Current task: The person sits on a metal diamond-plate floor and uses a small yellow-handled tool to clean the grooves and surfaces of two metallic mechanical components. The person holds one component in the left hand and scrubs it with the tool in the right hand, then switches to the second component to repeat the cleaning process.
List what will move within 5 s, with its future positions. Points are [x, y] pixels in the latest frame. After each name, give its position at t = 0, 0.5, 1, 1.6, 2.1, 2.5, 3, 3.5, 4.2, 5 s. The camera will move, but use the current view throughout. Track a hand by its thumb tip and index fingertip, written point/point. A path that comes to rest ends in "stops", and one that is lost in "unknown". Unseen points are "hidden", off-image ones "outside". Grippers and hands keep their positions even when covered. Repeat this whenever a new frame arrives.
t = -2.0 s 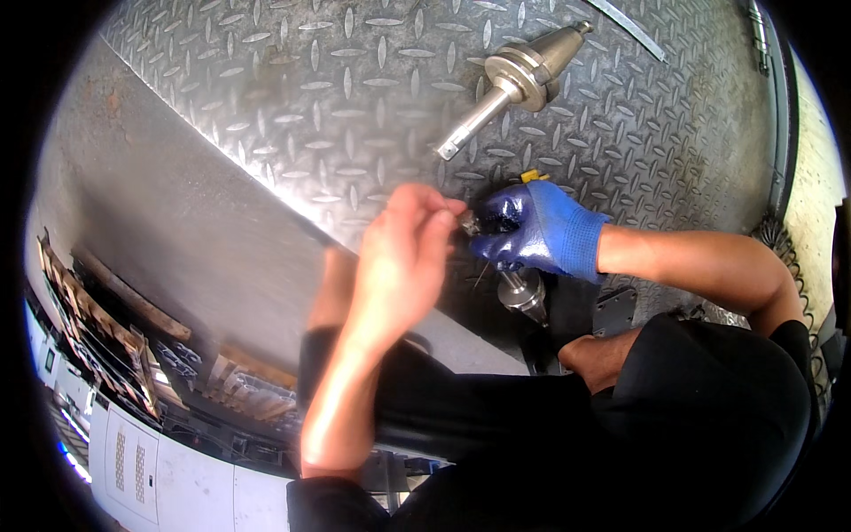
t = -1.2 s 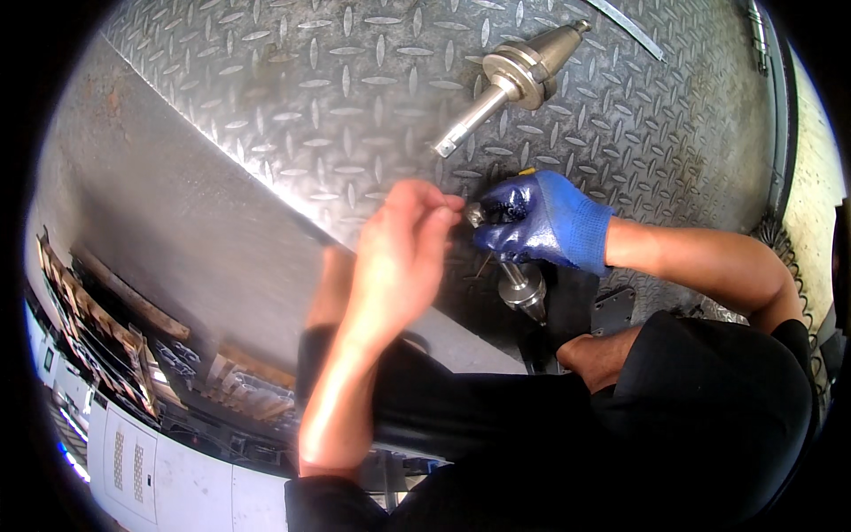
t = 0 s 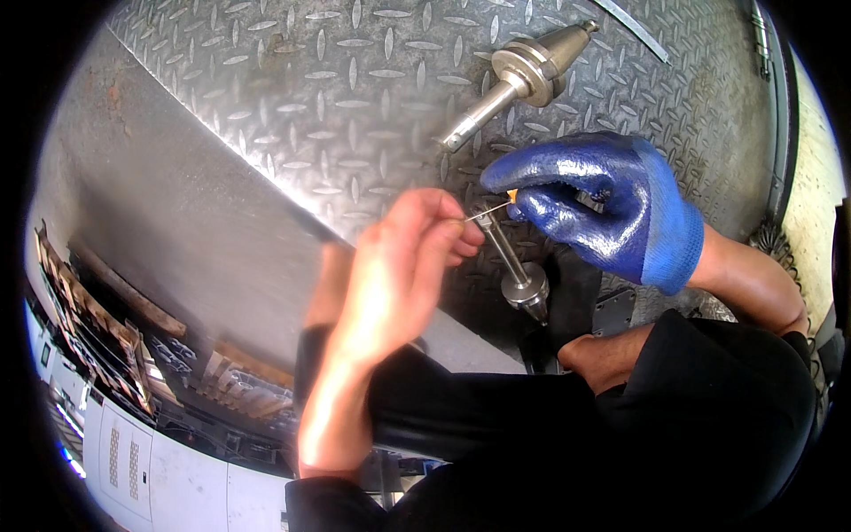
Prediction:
small orange flag-handled key: [511, 198] [513, 195] [514, 192] [519, 183] [515, 186] [513, 193] stops
left hand: [449, 218]/[458, 214] [453, 226]/[458, 220] [457, 230]/[455, 211] [466, 222]/[458, 196] stops
right hand: [534, 212]/[503, 178] [544, 224]/[503, 204] [533, 200]/[502, 180] [528, 187]/[510, 166] [524, 198]/[507, 172] [523, 205]/[505, 180] [530, 196]/[514, 178] [525, 202]/[503, 186] [528, 205]/[504, 194] [523, 201]/[500, 184]

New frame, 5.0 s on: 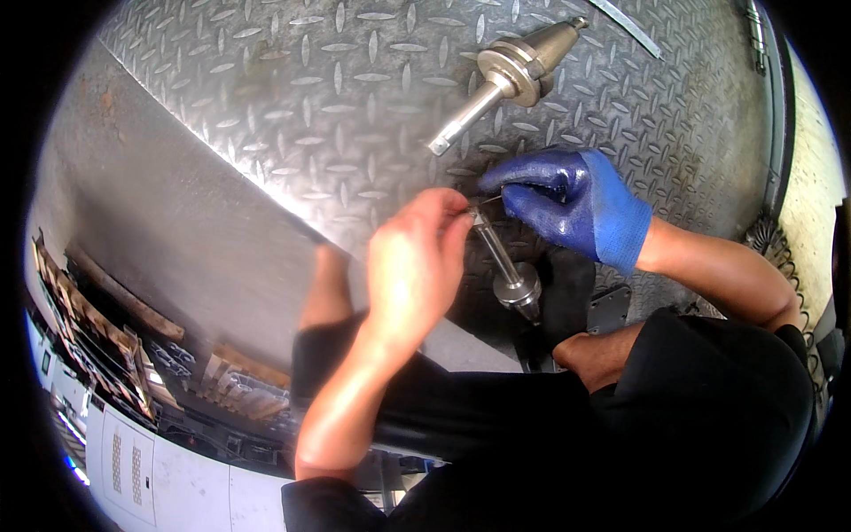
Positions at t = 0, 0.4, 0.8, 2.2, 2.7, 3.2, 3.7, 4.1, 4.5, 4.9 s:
right hand: [513, 201]/[490, 184] [514, 207]/[490, 193] [511, 198]/[488, 191] [508, 207]/[486, 187] [505, 207]/[487, 189] [511, 216]/[487, 193] [514, 217]/[487, 198] [516, 219]/[487, 200] [513, 206]/[490, 192] [507, 197]/[489, 189]

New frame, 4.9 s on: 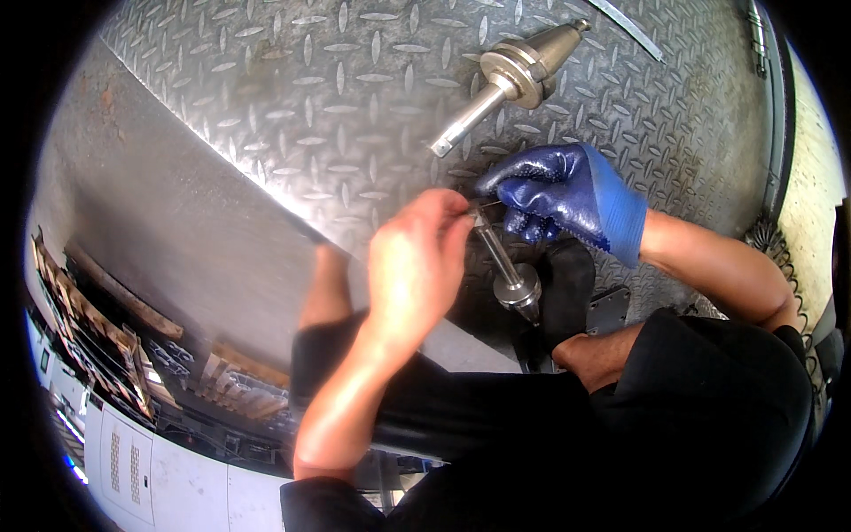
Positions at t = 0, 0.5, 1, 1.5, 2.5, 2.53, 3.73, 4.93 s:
steel tool holder with slim shank: [508, 271] [509, 270] [509, 269] [509, 270] [510, 270] [510, 270] [513, 274] [510, 293]
small orange flag-handled key: [497, 202] [507, 205] [505, 201] [506, 204] [503, 209] [503, 209] hidden [544, 146]
left hand: [463, 219]/[454, 200] [464, 218]/[457, 200] [476, 217]/[463, 196] [473, 225]/[462, 196] [477, 230]/[471, 201] [476, 230]/[471, 201] [484, 236]/[476, 207] [492, 252]/[484, 212]
right hand: [507, 199]/[489, 190] [537, 222]/[502, 189] [535, 219]/[504, 185] [537, 223]/[501, 183] [540, 229]/[503, 196] [538, 227]/[506, 197] [549, 173]/[522, 141] [493, 277]/[492, 261]

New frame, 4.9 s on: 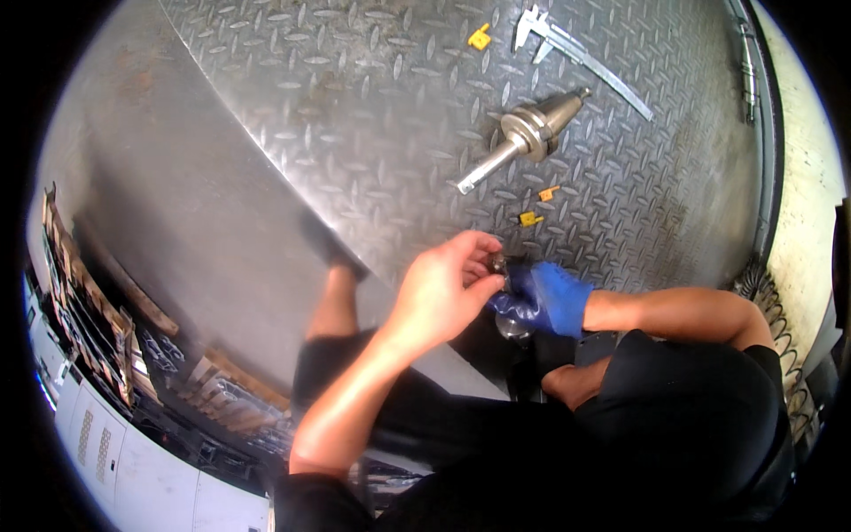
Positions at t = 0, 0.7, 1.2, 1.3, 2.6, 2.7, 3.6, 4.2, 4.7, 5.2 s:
steel tool holder with slim shank: [511, 314] [511, 301] [521, 293] [515, 287] stops
small orange flag-handled key: [547, 194] [547, 194] [547, 194] [547, 194] [594, 155] [593, 150] [581, 162] [571, 169] [572, 169] [551, 204]
left hand: [497, 281]/[493, 246] [438, 234]/[421, 226] [424, 223]/[420, 208] [427, 223]/[422, 208] [476, 178]/[483, 191] [484, 189]/[484, 192] [475, 196]/[457, 160] [470, 189]/[459, 157] [469, 189]/[453, 150] [410, 197]/[395, 162]
right hand: [495, 305]/[495, 292] [495, 284]/[501, 286] [537, 293]/[556, 290] [558, 265]/[568, 257] [592, 161]/[592, 155] [591, 156]/[590, 150] [579, 172]/[579, 160] [571, 175]/[570, 169] [570, 176]/[569, 167] [557, 214]/[548, 198]

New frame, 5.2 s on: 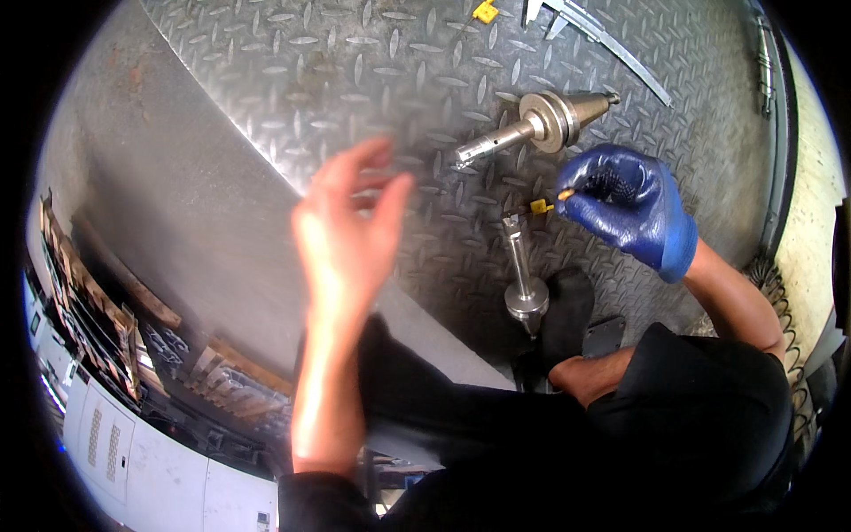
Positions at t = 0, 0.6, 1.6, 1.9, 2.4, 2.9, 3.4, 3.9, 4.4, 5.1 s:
small orange flag-handled key: [565, 196] [539, 224] [544, 218] [544, 216] [546, 215] [546, 216] [546, 215] [546, 216] [546, 216] [522, 233]
left hand: [410, 186]/[393, 147] [435, 211]/[426, 198] [443, 177]/[440, 162] [447, 176]/[444, 161] [449, 173]/[437, 150] [451, 175]/[438, 147] [445, 181]/[432, 148] [445, 182]/[432, 151] [444, 182]/[434, 152] [432, 235]/[432, 228]
right hand: [570, 206]/[561, 188] [551, 234]/[540, 220] [553, 227]/[540, 209] [554, 226]/[540, 206] [555, 225]/[542, 208] [554, 225]/[541, 206] [555, 224]/[542, 207] [554, 225]/[542, 208] [553, 226]/[542, 209] [537, 245]/[522, 225]

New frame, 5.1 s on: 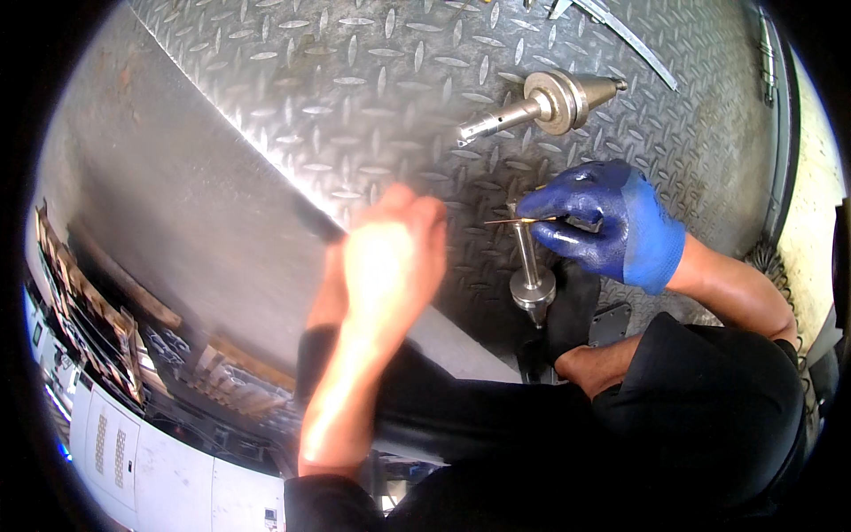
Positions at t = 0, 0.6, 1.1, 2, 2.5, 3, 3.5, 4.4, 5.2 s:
small orange flag-handled key: [529, 219] [524, 221] [530, 205] [560, 174] [575, 141] stops
small yellow flag-handled key: hidden hidden hidden [545, 191] [545, 191] [565, 185] [554, 201] [535, 223] [537, 223]
left hand: [433, 223]/[433, 215] [445, 223]/[442, 218] [459, 219]/[458, 205] [455, 220]/[453, 206] [454, 214]/[453, 201] [459, 213]/[457, 199] [470, 218]/[469, 203] [479, 233]/[478, 219] [480, 237]/[479, 222]
right hand: [544, 232]/[528, 210] [536, 232]/[525, 211] [541, 216]/[530, 194] [569, 184]/[562, 169] [574, 193]/[564, 163] [572, 204]/[563, 180] [560, 215]/[546, 193] [559, 228]/[539, 208] [554, 229]/[535, 210]

